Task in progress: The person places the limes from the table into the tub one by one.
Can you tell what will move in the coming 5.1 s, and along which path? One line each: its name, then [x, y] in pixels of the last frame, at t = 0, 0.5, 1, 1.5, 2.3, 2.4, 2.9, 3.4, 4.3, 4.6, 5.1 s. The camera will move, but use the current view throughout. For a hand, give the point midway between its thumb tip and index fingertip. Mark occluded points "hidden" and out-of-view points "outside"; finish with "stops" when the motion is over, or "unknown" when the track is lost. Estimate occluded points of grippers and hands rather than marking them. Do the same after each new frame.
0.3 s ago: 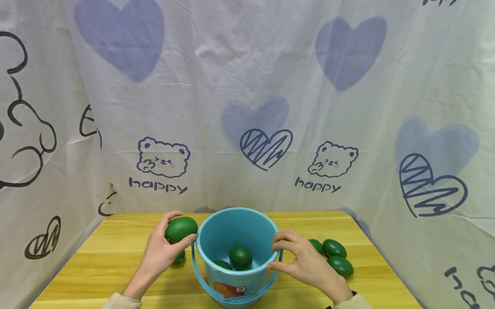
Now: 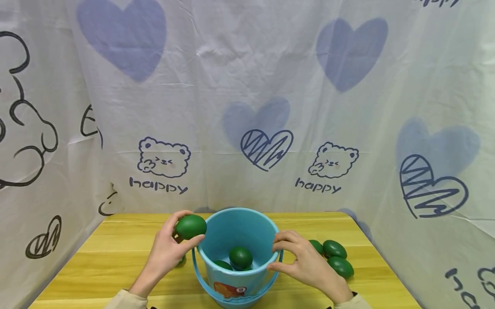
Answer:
green lime: [190, 227] [204, 230] [211, 233] [223, 263] stops
green lime: [182, 260] [182, 260] [182, 260] [182, 260] [182, 260] [182, 260] [182, 260] [177, 250] [175, 248] [171, 241] [170, 236]
left hand: [201, 221] [211, 225] [214, 227] [210, 225] [188, 224] [186, 226] [178, 237] [181, 242] [183, 243] [181, 236] [178, 232]

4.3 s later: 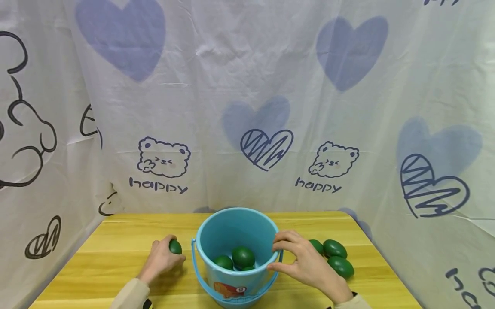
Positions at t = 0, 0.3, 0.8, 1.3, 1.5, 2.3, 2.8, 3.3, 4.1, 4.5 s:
green lime: [175, 248] [170, 241] [169, 236] [168, 232] [169, 230] [177, 224] [190, 225] [204, 227] [217, 238] [229, 248]
left hand: [183, 243] [181, 236] [178, 232] [178, 226] [180, 223] [188, 215] [200, 217] [211, 222] [219, 221] [216, 221]

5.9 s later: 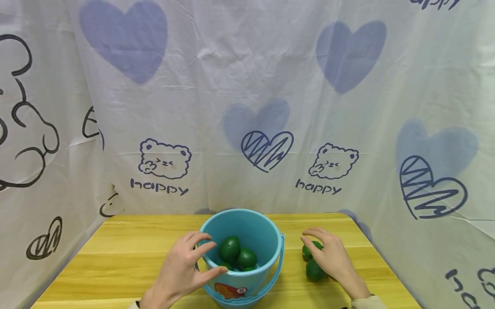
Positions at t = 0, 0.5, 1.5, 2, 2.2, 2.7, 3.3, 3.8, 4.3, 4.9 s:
green lime: [316, 270] [316, 270] [311, 273] [308, 275] [309, 272] [305, 258] [301, 237] [292, 229] [279, 227] [265, 233]
left hand: [222, 253] [221, 263] stops
right hand: [296, 231] [312, 242] [303, 262] [299, 268] [298, 265] [290, 252] [287, 228] [280, 221] [267, 221] [254, 227]

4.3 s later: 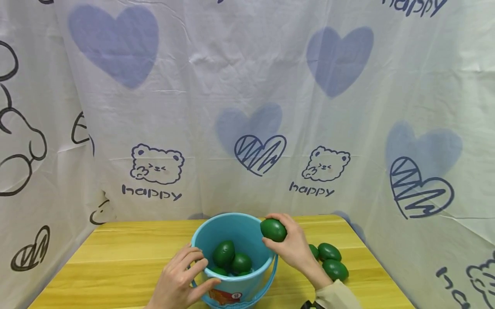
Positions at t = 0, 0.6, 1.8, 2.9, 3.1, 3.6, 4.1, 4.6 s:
green lime: [273, 230] [259, 236] [252, 263] stops
right hand: [261, 224] [248, 230] [257, 228] [291, 234] [299, 238] [317, 247] [324, 257] [320, 262]

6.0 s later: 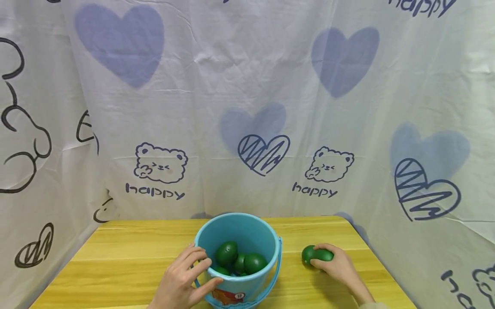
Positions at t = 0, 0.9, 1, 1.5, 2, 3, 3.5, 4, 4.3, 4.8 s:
green lime: [322, 256] [303, 241] [301, 238] [287, 233] [274, 232] [235, 265] stops
right hand: [307, 250] [287, 232] [285, 230] [273, 225] [262, 225] [252, 232] [267, 229] [280, 232] [286, 235] [299, 234]

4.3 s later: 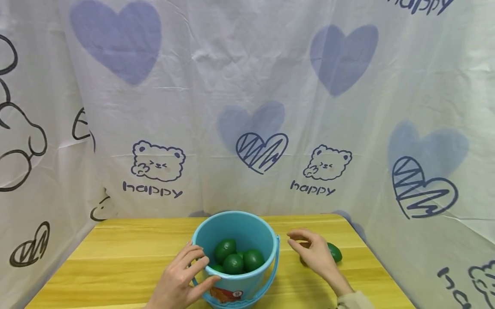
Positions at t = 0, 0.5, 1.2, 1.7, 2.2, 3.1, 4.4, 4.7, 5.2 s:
green lime: [334, 252] [334, 252] [334, 252] [329, 251] [329, 250] [338, 239] [302, 223] [290, 221] [275, 221]
right hand: [284, 233] [297, 232] [321, 235] [328, 235] [322, 242] [325, 233] [287, 218] [276, 217] [263, 218]

